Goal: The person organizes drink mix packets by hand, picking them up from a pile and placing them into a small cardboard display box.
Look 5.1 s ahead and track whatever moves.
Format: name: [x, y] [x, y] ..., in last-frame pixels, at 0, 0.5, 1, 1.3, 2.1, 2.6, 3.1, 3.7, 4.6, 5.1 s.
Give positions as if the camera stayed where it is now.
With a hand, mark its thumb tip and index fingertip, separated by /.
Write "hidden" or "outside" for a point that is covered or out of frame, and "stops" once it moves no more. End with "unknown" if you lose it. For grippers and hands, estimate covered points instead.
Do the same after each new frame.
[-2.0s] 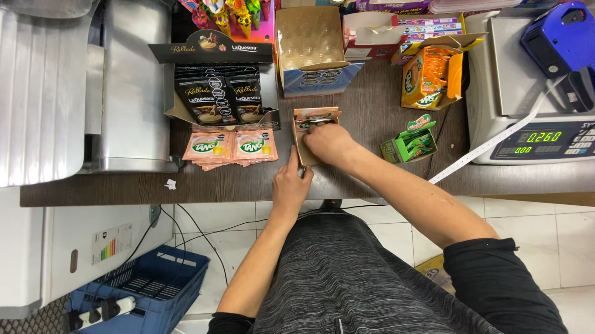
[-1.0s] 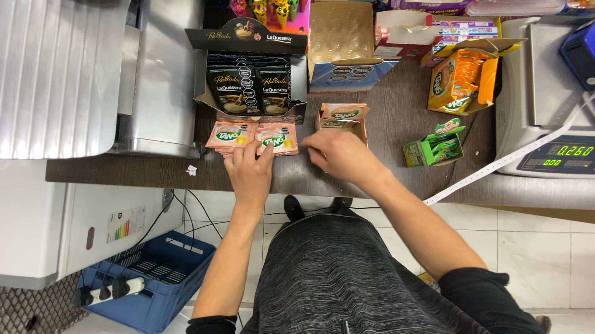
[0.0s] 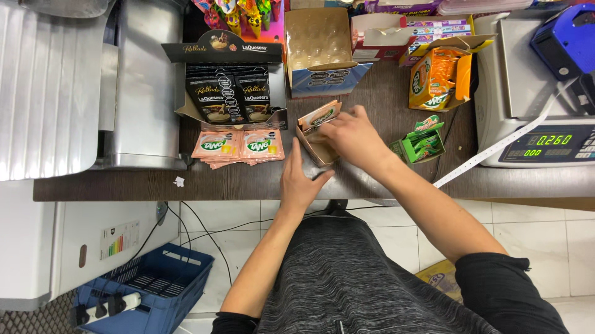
small peach cardboard Tang display box: [323, 135] [327, 134] [326, 136] [328, 135] [332, 136] [333, 137] [336, 133] [341, 137] stops
peach Tang packet: [323, 124] [324, 134] [323, 136] [321, 129] [329, 131] [329, 131] [327, 136] [333, 140] [339, 133] [332, 127]
left hand: [332, 172]/[293, 138] [328, 167]/[298, 137] [321, 170]/[300, 139] [322, 170]/[301, 139] [325, 169]/[305, 140] [325, 169]/[306, 142] [338, 170]/[304, 138] [327, 167]/[316, 141] stops
right hand: [329, 138]/[329, 136] [335, 163]/[328, 137] [328, 144]/[319, 139] [323, 142]/[313, 131] [314, 146]/[319, 129] [318, 150]/[320, 131] [337, 138]/[333, 135] [336, 153]/[335, 156] [334, 150]/[332, 151] [334, 139]/[333, 141]

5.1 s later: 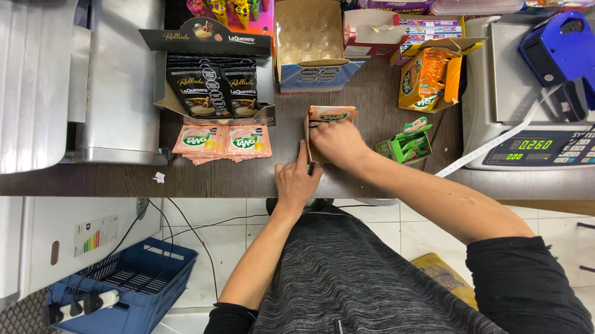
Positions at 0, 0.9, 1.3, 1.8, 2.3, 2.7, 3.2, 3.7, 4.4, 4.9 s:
small peach cardboard Tang display box: [331, 134] [331, 131] [329, 127] [329, 126] [332, 112] [332, 112] [333, 114] [321, 117] [333, 116] [335, 112]
peach Tang packet: [247, 140] [247, 140] [245, 140] [255, 139] [333, 128] [334, 120] [333, 118] [398, 119] [346, 138] [345, 115]
left hand: [314, 166]/[303, 141] [317, 170]/[307, 149] [257, 155]/[255, 144] [264, 161]/[263, 153] [340, 163]/[344, 144] [339, 161]/[347, 142] [345, 151]/[344, 150] [337, 123]/[338, 129] [327, 114]/[324, 120] [324, 109]/[322, 115]
right hand: [322, 137]/[321, 139] [327, 122]/[330, 125] [328, 125]/[330, 129] [331, 128]/[333, 132] [337, 106]/[323, 109] [336, 117]/[338, 116] [344, 112]/[344, 105] [398, 122]/[398, 115] [360, 146]/[349, 137] [346, 134]/[339, 118]

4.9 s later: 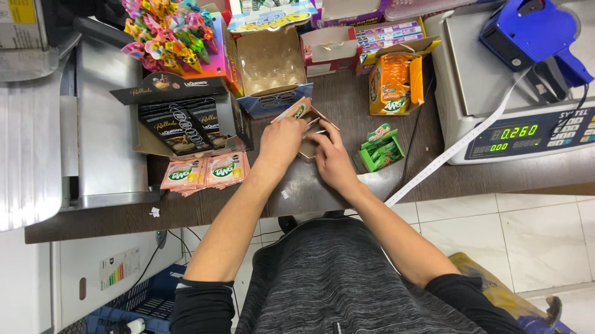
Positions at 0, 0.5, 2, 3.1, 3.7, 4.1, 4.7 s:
left hand: [297, 128]/[297, 133] [311, 162]/[300, 142] [300, 172]/[300, 161] [233, 184]/[232, 170] [187, 189]/[188, 177] [185, 187]/[185, 179] [206, 184]/[206, 180]
right hand: [320, 149]/[309, 136] [311, 152]/[297, 148] [307, 154]/[294, 130] [304, 156]/[300, 139] [308, 162]/[304, 145] [309, 163]/[305, 146] [311, 165]/[306, 149]

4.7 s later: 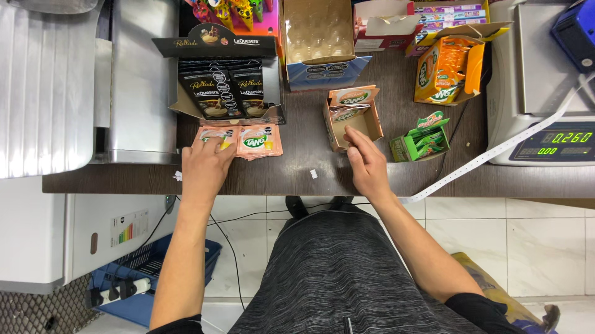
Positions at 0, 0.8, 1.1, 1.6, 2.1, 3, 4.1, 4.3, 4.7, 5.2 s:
peach Tang packet: [216, 139] [330, 158] [351, 115] [347, 115] [352, 115] [351, 111] [351, 116] [351, 116] [351, 116] hidden
peach Tang packet: hidden [215, 140] [215, 140] [215, 140] [215, 140] [215, 140] [216, 142] [216, 141] [275, 158] [349, 116]
left hand: [235, 154]/[235, 150] [339, 191]/[346, 187] [345, 160]/[338, 147] [343, 154]/[341, 148] [342, 151]/[340, 148] [340, 154]/[341, 148] [218, 153]/[220, 147] [210, 148]/[214, 144] [282, 178]/[286, 178] [345, 153]/[344, 144]
right hand: [351, 147]/[347, 130] [337, 157]/[337, 118] [359, 117]/[358, 114] [348, 119]/[351, 120] [352, 135]/[350, 137] [350, 125]/[342, 118] [273, 165]/[267, 163] [270, 164]/[261, 160] [282, 158]/[281, 151] [361, 119]/[360, 115]

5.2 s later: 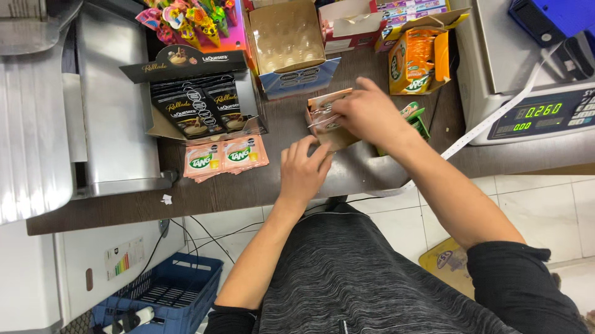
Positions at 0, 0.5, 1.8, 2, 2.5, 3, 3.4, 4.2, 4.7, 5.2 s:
peach Tang packet: [203, 160] [203, 160] [203, 161] [251, 170] [335, 120] [330, 125] [331, 121] [329, 122] [329, 122] hidden
peach Tang packet: hidden hidden hidden [204, 159] [204, 159] [204, 159] [204, 159] [205, 160] [246, 166] [338, 118]
left hand: [330, 155]/[327, 146] [327, 152]/[324, 151] [187, 175]/[189, 168] [248, 184]/[253, 185] [331, 158]/[327, 148] [327, 155]/[325, 152] [326, 155]/[325, 146] [202, 179]/[205, 173] [255, 190]/[258, 188] [333, 156]/[324, 140]
right hand: [341, 120]/[339, 116] [336, 115]/[342, 117] [303, 150]/[305, 152] [288, 166]/[280, 149] [343, 126]/[344, 119] [338, 141]/[340, 143] [331, 141]/[327, 138] [259, 180]/[254, 177] [269, 160]/[262, 141] [349, 122]/[348, 115]

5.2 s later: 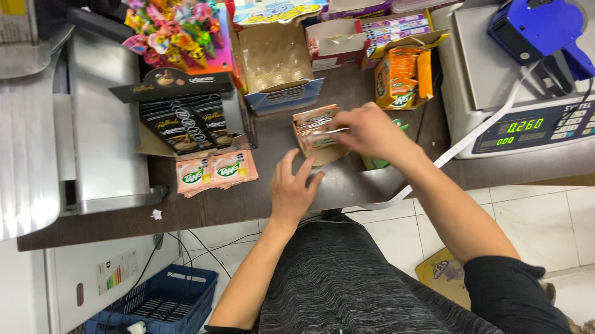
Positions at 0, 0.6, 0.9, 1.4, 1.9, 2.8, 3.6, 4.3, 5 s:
small peach cardboard Tang display box: [320, 135] [290, 144] [286, 146] [288, 143] [288, 142] [276, 154] [285, 147] stops
peach Tang packet: [324, 135] [287, 146] [282, 150] [287, 152] [288, 148] [274, 156] hidden hidden hidden
peach Tang packet: [231, 168] [231, 168] [231, 168] [231, 168] [231, 168] [226, 174] [283, 152] [283, 157] [286, 152]
left hand: [321, 172]/[312, 157] [285, 175]/[279, 169] [278, 176]/[273, 168] [277, 177]/[274, 167] [278, 179]/[275, 171] [224, 182]/[218, 178] [274, 178]/[274, 173] [275, 178]/[274, 172] [277, 181]/[276, 168]
right hand: [335, 140]/[334, 133] [297, 146]/[297, 147] [286, 148]/[289, 148] [287, 169]/[289, 171] [289, 166]/[286, 164] [275, 175]/[265, 170] [295, 150]/[291, 143] [291, 174]/[291, 175] [288, 175]/[288, 172]

